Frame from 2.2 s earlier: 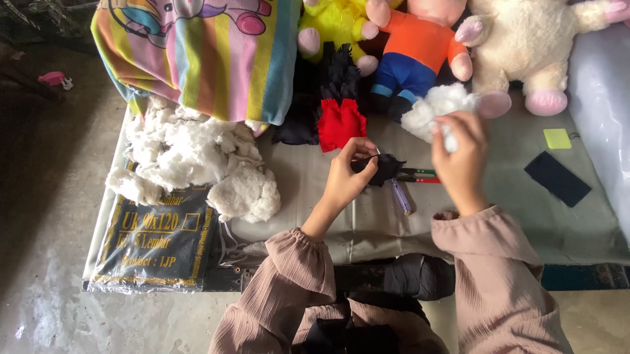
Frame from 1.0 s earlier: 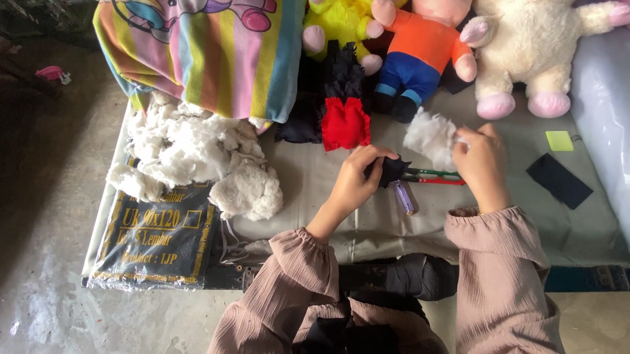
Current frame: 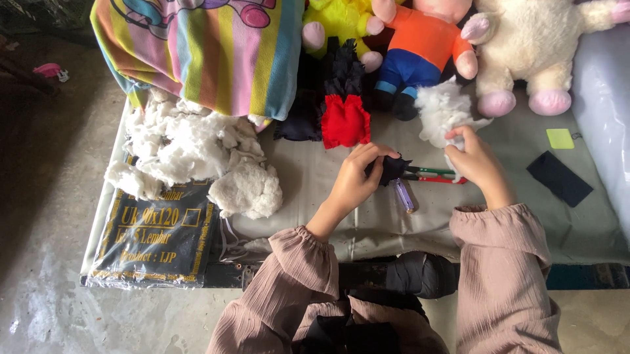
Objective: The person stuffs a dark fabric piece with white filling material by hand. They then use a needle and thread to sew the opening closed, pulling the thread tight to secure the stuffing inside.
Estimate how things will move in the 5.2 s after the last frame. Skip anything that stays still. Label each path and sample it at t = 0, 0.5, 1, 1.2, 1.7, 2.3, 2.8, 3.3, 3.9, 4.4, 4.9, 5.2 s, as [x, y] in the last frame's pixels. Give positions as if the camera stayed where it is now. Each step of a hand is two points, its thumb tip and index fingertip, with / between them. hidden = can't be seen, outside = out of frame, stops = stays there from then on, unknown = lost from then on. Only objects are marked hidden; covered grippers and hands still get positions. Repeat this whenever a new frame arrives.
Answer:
dark fabric pouch: [392, 169] [390, 169] [392, 170] [391, 170] [382, 164] [367, 175] [369, 179] [368, 178] [363, 173] stops
small white stuffing tuft: hidden hidden hidden hidden [449, 137] [407, 161] [397, 163] [390, 170] stops
left hand: [379, 160]/[396, 156] [376, 163]/[392, 157] [379, 162]/[397, 159] [378, 162]/[396, 161] [384, 157]/[386, 146] [400, 173]/[391, 145] [389, 170]/[390, 155] [393, 172]/[394, 163] stops
right hand: [445, 151]/[446, 138] [462, 154]/[454, 115] [461, 127]/[462, 114] [464, 126]/[463, 114] [451, 130]/[458, 124] [410, 157]/[409, 141] [412, 152]/[410, 138] [408, 166]/[406, 156] [412, 152]/[408, 146] [411, 150]/[406, 143] [416, 147]/[408, 139] [421, 141]/[409, 136]

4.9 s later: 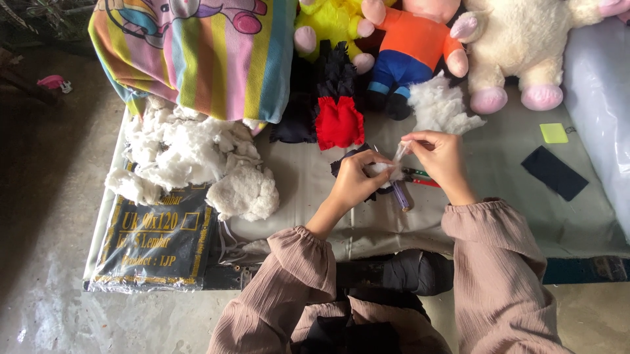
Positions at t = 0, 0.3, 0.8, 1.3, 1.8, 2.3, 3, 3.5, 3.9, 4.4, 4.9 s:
dark fabric pouch: [358, 171] [358, 170] [358, 171] [362, 176] [359, 173] [360, 172] [360, 172] [365, 179] [371, 182] [371, 175] [371, 173]
small white stuffing tuft: [385, 171] [386, 169] [389, 169] [382, 169] [383, 170] [388, 171] [387, 169] [385, 164] [386, 160] [487, 98] [472, 106]
left hand: [388, 173]/[390, 166] [389, 170]/[391, 164] [388, 172]/[390, 163] [387, 168]/[388, 160] [387, 169]/[388, 160] [389, 170]/[391, 163] [388, 167]/[390, 159] [386, 164]/[387, 156] [383, 161]/[381, 151] [362, 156]/[366, 144] [359, 159]/[354, 150]
right hand: [412, 144]/[404, 137] [416, 139]/[404, 134] [454, 128]/[439, 126] [402, 161]/[399, 155] [401, 151]/[400, 151] [452, 123]/[449, 115] [435, 124]/[434, 129] [412, 143]/[415, 141] [400, 164]/[391, 159] [495, 109]/[494, 105] [459, 123]/[452, 106]

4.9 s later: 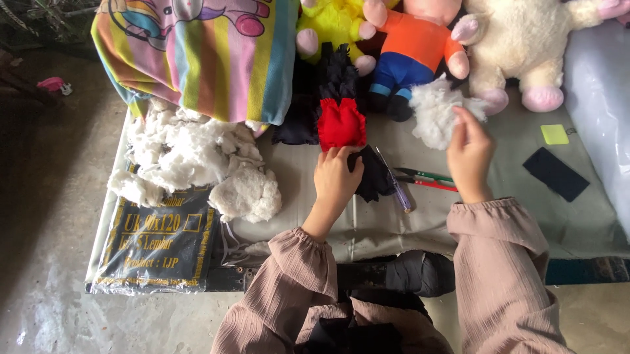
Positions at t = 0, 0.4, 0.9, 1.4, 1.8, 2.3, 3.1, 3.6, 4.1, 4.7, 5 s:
dark fabric pouch: [372, 174] [375, 174] [394, 176] [386, 175] [382, 174] [386, 179] [385, 186] [383, 189] [383, 188] [382, 174] [381, 174]
small white stuffing tuft: [472, 108] hidden hidden hidden hidden [417, 153] [386, 156] [384, 164] [397, 156] hidden hidden
left hand: [360, 161]/[355, 152] [369, 161]/[371, 149] [396, 174]/[402, 159] [387, 168]/[383, 141] [381, 162]/[382, 144] [381, 170]/[383, 162] [383, 162]/[380, 158] [385, 167]/[382, 162] [389, 166]/[387, 156] [381, 159]/[377, 155] [371, 164]/[382, 161]
right hand: [460, 125]/[452, 109] [451, 128]/[458, 123] [418, 138]/[401, 138] [394, 159]/[391, 160] [392, 165]/[392, 164] [421, 163]/[425, 142] [402, 148]/[397, 144] [401, 148]/[394, 141] [404, 156]/[412, 166] [385, 173]/[384, 158] [387, 169]/[387, 157]

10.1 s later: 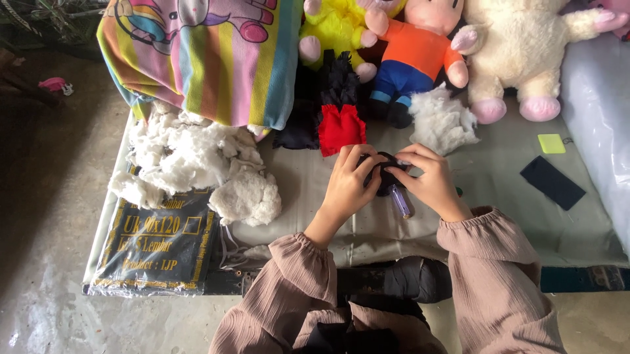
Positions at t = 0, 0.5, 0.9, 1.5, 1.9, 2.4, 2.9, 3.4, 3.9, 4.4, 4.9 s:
right hand: [389, 166]/[393, 159] [389, 169]/[393, 159] [389, 165]/[393, 158] [389, 165]/[393, 158] [389, 166]/[393, 158] [390, 166]/[390, 161] [406, 154]/[397, 149] [389, 160]/[381, 159] [387, 165]/[378, 163] [377, 174]/[378, 160] [376, 181]/[377, 166]

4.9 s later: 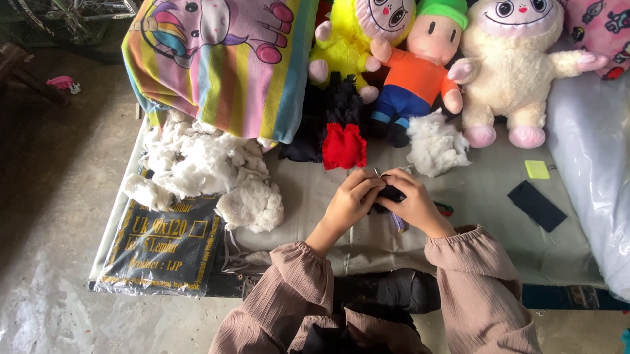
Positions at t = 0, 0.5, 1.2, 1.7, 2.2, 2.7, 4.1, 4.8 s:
left hand: [382, 184]/[383, 182] [384, 190]/[377, 170] [391, 192]/[386, 175] [386, 189]/[379, 171] [379, 178]/[371, 167] [380, 178]/[370, 164] [383, 172]/[380, 174] [382, 175]/[379, 175]
right hand: [376, 195]/[378, 181] [377, 194]/[396, 173] [383, 194]/[392, 187] [377, 192]/[382, 175] [373, 195]/[388, 180] [376, 187]/[387, 184] [393, 172]/[396, 173] [392, 167]/[393, 167]

